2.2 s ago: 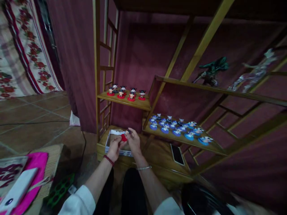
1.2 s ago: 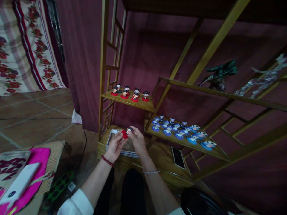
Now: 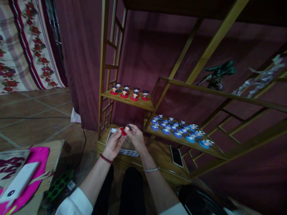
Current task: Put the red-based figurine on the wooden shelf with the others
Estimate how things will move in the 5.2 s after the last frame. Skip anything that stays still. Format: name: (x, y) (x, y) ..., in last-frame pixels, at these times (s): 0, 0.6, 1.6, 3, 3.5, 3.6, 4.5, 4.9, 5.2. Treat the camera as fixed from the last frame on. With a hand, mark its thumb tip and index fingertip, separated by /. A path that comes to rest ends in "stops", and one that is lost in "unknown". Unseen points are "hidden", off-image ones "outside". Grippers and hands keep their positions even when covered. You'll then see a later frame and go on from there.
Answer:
left hand: (122, 131)/(122, 129) (121, 132)/(122, 130) (122, 133)/(122, 131) (122, 132)/(124, 131) (123, 132)/(124, 132) (123, 133)/(124, 132) (126, 133)/(125, 129) stops

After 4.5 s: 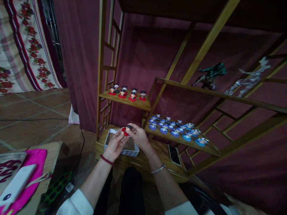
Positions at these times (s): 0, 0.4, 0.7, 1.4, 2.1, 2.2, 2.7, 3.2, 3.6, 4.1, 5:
small black-haired figurine with red base: (127, 130) (127, 130) (127, 130) (129, 129) (130, 128) (130, 128) (132, 127) (134, 128) (133, 127) (134, 122) (137, 116)
left hand: (124, 132)/(124, 129) (125, 133)/(124, 128) (126, 133)/(124, 128) (127, 133)/(126, 128) (128, 132)/(128, 127) (128, 131)/(128, 127) (130, 130)/(130, 126) (132, 131)/(132, 127) (131, 129)/(131, 126) (132, 126)/(132, 122) (136, 119)/(133, 116)
right hand: (127, 131)/(126, 125) (127, 131)/(127, 125) (128, 131)/(128, 125) (130, 130)/(129, 125) (131, 130)/(129, 123) (131, 130)/(129, 121) (132, 128)/(132, 120) (134, 129)/(132, 123) (134, 128)/(134, 119) (133, 127)/(134, 119) (135, 122)/(137, 117)

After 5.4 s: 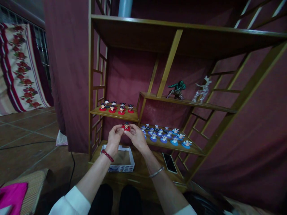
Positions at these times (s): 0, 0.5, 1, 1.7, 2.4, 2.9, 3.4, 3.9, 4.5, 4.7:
small black-haired figurine with red base: (126, 127) (129, 122) (129, 115) (129, 113) stops
left hand: (124, 128)/(122, 126) (125, 124)/(125, 121) (123, 121)/(126, 116) (124, 119)/(127, 113) (126, 118)/(130, 117) (125, 121)/(130, 115) (125, 123)/(129, 115) (125, 123)/(129, 116) (127, 120)/(130, 115) (127, 120)/(130, 115)
right hand: (125, 131)/(126, 126) (127, 126)/(129, 121) (128, 119)/(130, 115) (128, 117)/(134, 109) (129, 116)/(132, 112) (129, 116)/(132, 112) (130, 118)/(131, 114) (130, 120)/(129, 117) stops

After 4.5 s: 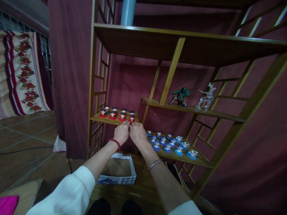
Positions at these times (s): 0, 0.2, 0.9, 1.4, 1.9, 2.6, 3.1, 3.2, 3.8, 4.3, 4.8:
left hand: (128, 128)/(131, 122) (128, 128)/(131, 122) (121, 127)/(123, 125) (114, 126)/(116, 121) (108, 123)/(109, 118) (108, 123)/(110, 117) (108, 123)/(111, 117) (108, 123)/(111, 117) (108, 123)/(110, 118) (108, 124)/(110, 118) (114, 126)/(117, 121)
right hand: (130, 125)/(131, 125) (131, 126)/(131, 124) (124, 126)/(120, 121) (120, 125)/(115, 118) (115, 125)/(112, 116) (112, 124)/(111, 116) (113, 124)/(111, 117) (113, 124)/(112, 117) (113, 124)/(110, 117) (114, 125)/(111, 116) (120, 127)/(117, 119)

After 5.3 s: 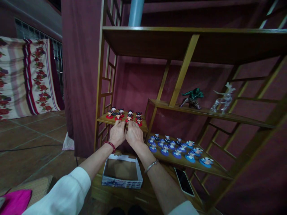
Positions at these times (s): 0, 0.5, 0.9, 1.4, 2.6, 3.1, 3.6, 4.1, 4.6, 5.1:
left hand: (125, 129)/(127, 123) (125, 128)/(127, 125) (125, 128)/(127, 124) (124, 128)/(126, 123) (130, 131)/(133, 126) (134, 133)/(137, 127) stops
right hand: (128, 128)/(127, 124) (127, 127)/(127, 124) (127, 128)/(126, 124) (129, 128)/(126, 124) (137, 132)/(133, 126) (140, 132)/(138, 128) stops

